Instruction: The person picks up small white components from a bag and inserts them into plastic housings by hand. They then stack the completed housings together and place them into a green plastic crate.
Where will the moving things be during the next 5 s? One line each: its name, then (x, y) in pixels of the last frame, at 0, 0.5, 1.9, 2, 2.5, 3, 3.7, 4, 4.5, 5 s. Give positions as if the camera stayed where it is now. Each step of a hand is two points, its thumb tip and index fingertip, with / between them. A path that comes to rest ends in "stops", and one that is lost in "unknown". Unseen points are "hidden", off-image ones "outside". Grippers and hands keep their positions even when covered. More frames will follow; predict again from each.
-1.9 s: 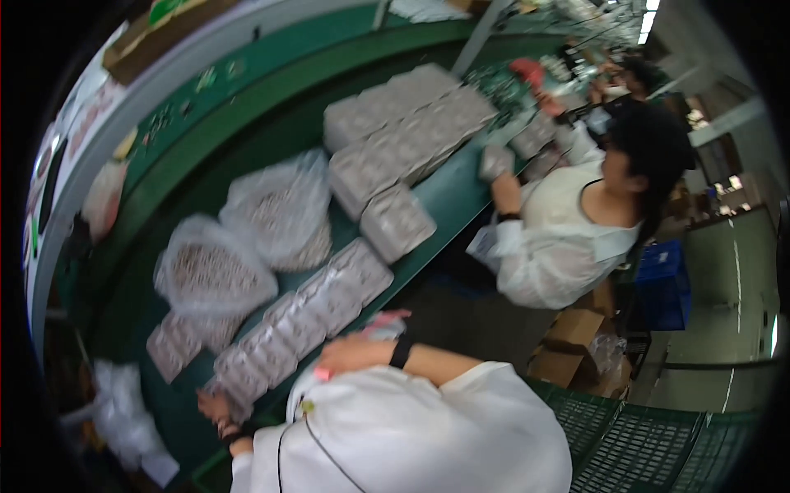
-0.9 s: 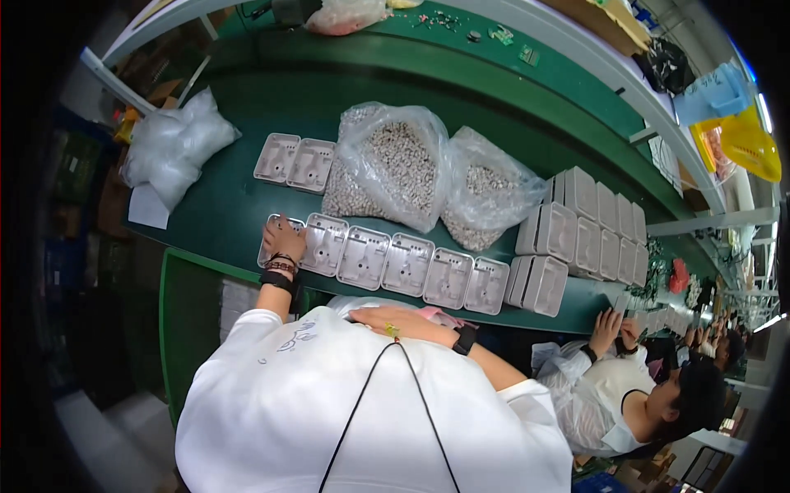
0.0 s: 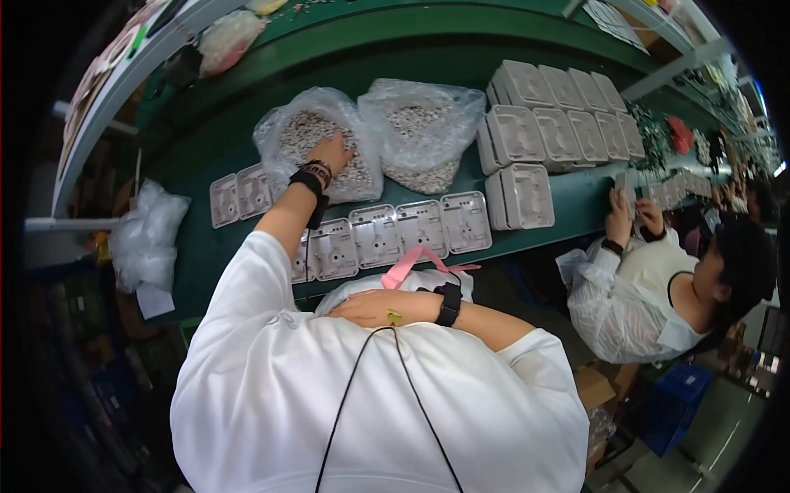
handful of small white components: hidden (329, 129) (388, 242) (390, 236) (329, 154) (351, 202) (369, 244) (405, 246) (357, 240) (343, 262)
left hand: (352, 152)/(341, 138) (341, 128)/(324, 126) (409, 247)/(411, 250) (413, 241)/(416, 243) (331, 134)/(337, 137) (356, 183)/(361, 182) (372, 244)/(371, 240) (406, 249)/(405, 247) (372, 236)/(375, 234) (342, 237)/(357, 243)
right hand: (350, 328)/(328, 323) (352, 327)/(334, 319) (412, 256)/(412, 238) (417, 247)/(417, 230) (458, 214)/(465, 204) (459, 232)/(461, 223) (420, 239)/(424, 229) (415, 249)/(416, 241) (434, 208)/(434, 203) (432, 210)/(425, 205)

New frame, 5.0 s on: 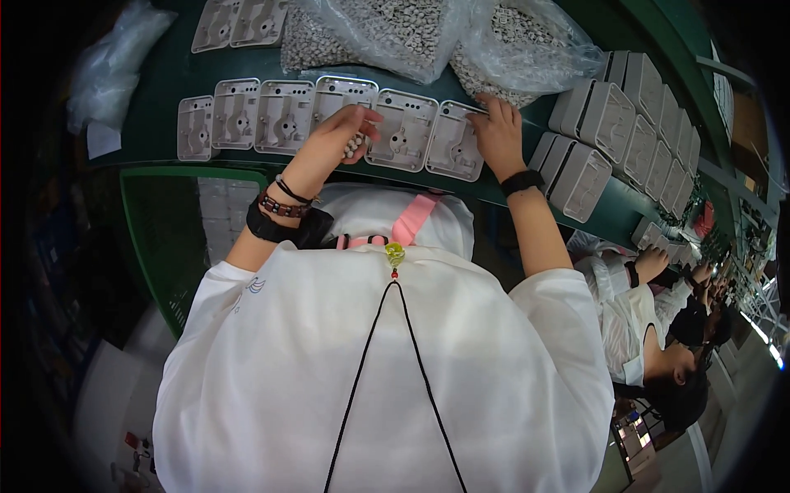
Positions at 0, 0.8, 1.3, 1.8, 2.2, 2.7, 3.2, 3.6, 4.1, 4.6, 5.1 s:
handful of small white components: (353, 145) (373, 150) (366, 151) (365, 168) (306, 147) (298, 151) (335, 159) (345, 140) (313, 149) (251, 140) (254, 144)
left hand: (367, 114)/(381, 127) (368, 107)/(404, 124) (384, 159)/(384, 161) (384, 187)/(371, 171) (322, 152)/(322, 134) (306, 155)/(312, 135) (327, 152)/(345, 147) (337, 154)/(342, 163) (310, 157)/(308, 166) (261, 136)/(264, 136) (272, 139)/(272, 131)
right hand: (476, 126)/(473, 117) (377, 156)/(381, 132) (396, 155)/(397, 138) (386, 173)/(386, 169) (427, 107)/(426, 101) (428, 110)/(423, 103) (339, 165)/(332, 149) (343, 146)/(345, 131) (326, 160)/(326, 148) (371, 90)/(369, 84) (370, 98)/(362, 92)

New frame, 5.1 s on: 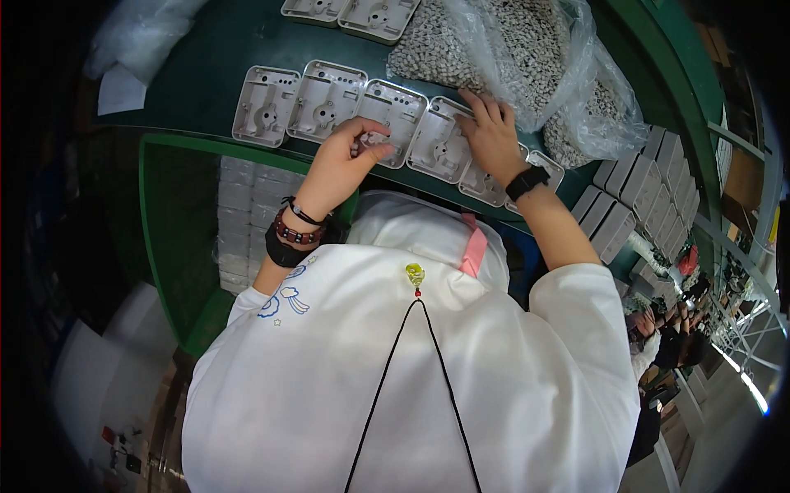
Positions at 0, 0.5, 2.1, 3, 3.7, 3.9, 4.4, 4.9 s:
handful of small white components: (362, 144) (447, 159) hidden hidden (420, 137) (444, 147) (420, 125) (387, 113)
white plastic housing: (265, 106) (265, 106) (266, 107) (306, 103) (336, 104) stops
white plastic housing: (326, 101) (326, 101) (327, 106) (376, 110) (400, 114) stops
white plastic housing: (389, 122) (389, 122) (382, 124) (431, 137) (454, 144) stops
white plastic housing: (442, 139) (442, 139) (442, 139) (490, 160) (498, 166) stops
white plastic housing: (485, 176) (485, 176) hidden (527, 189) (538, 194) stops
white plastic housing: (539, 179) (539, 179) (539, 179) (553, 205) stops
left hand: (388, 147)/(384, 136) (451, 169)/(455, 147) (237, 108)/(232, 103) (284, 103)/(273, 93) (425, 79)/(445, 98) (456, 95)/(468, 112) (416, 124)/(417, 118) (393, 125)/(391, 116)
right hand: (468, 127)/(463, 119) (467, 170)/(469, 157) (404, 102)/(403, 97) (533, 201)/(559, 190) (493, 167)/(505, 147) (448, 159)/(458, 145) (431, 134)/(434, 121) (406, 128)/(408, 118)

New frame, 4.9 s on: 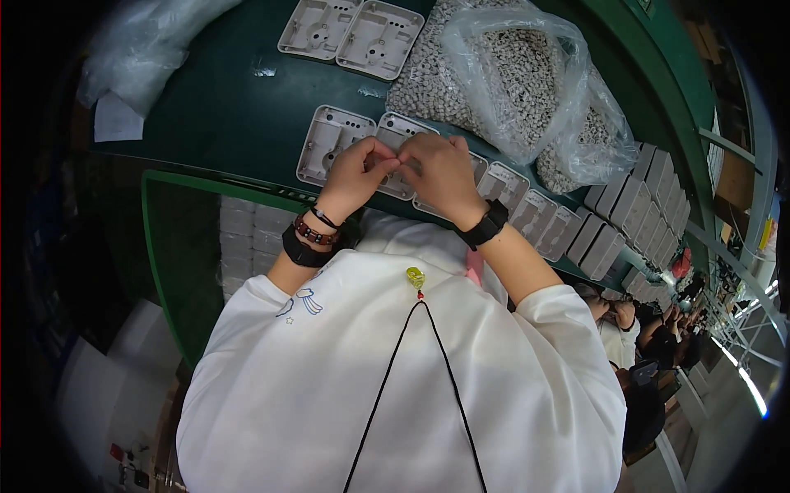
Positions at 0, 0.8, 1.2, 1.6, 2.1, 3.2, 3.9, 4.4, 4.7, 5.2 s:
handful of small white components: (387, 159) (338, 143) (344, 149) (343, 167) hidden hidden hidden hidden hidden hidden
few small white components: hidden hidden hidden hidden hidden hidden (527, 70) (475, 101) (487, 94) (406, 93)
left hand: (393, 166)/(390, 157) (351, 143)/(340, 120) (350, 147)/(346, 125) (343, 146)/(358, 139) (299, 133)/(303, 126) (333, 141)/(325, 131) (415, 157)/(417, 147) (464, 112)/(461, 98) (438, 98)/(436, 100) (416, 94)/(398, 92)
right hand: (405, 170)/(407, 161) (422, 140)/(416, 133) (377, 158)/(368, 141) (361, 170)/(354, 162) (365, 129)/(365, 124) (489, 57)/(486, 43) (522, 66)/(519, 63) (492, 88)/(478, 76) (496, 80)/(472, 69) (444, 87)/(440, 85)

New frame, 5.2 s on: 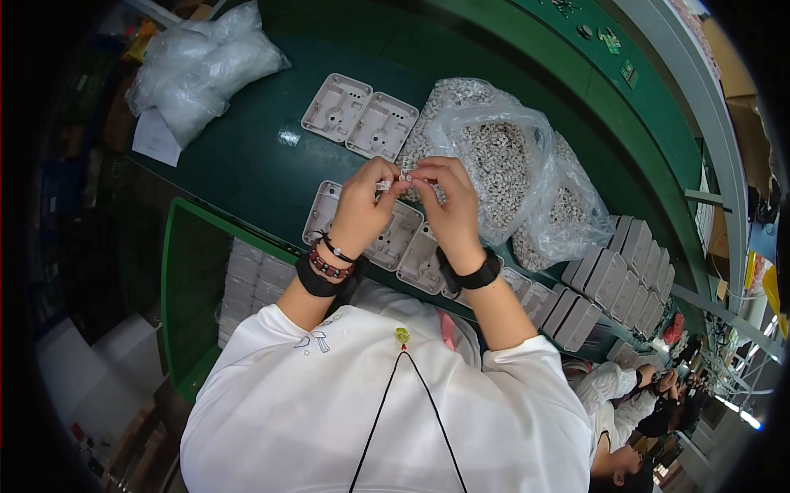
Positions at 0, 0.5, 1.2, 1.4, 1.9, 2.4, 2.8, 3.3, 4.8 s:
few small white components: (393, 181) (325, 155) (320, 154) (324, 155) (334, 159) (350, 86) hidden hidden hidden
left hand: (401, 182)/(387, 179) (332, 158)/(330, 159) (326, 157)/(321, 154) (331, 160)/(325, 155) (335, 164)/(332, 161) (318, 113)/(312, 99) (324, 125)/(325, 102) (322, 123)/(320, 110) (350, 103)/(353, 98)
right hand: (421, 178)/(418, 175) (402, 107)/(404, 107) (410, 110)/(409, 110) (417, 108)/(412, 106) (351, 161)/(344, 147) (354, 92)/(352, 88) (366, 94)/(366, 92) (370, 95)/(369, 95) unknown

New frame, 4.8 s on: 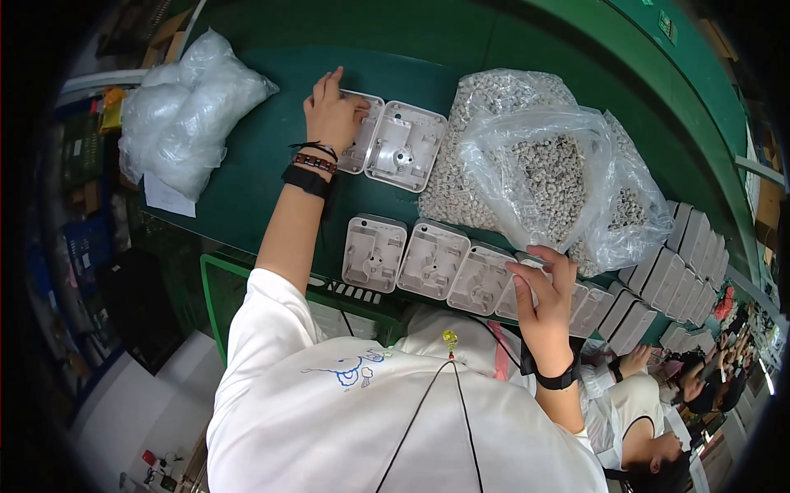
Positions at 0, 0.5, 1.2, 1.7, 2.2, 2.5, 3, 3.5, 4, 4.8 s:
left hand: (360, 114)/(362, 106) (354, 112)/(360, 105) (415, 124)/(417, 119) (420, 123)/(418, 117) (413, 124)/(413, 115) (404, 128)/(405, 112) (452, 198)/(455, 180) (502, 313)/(508, 306) (498, 332)/(500, 328) (513, 328)/(515, 323)

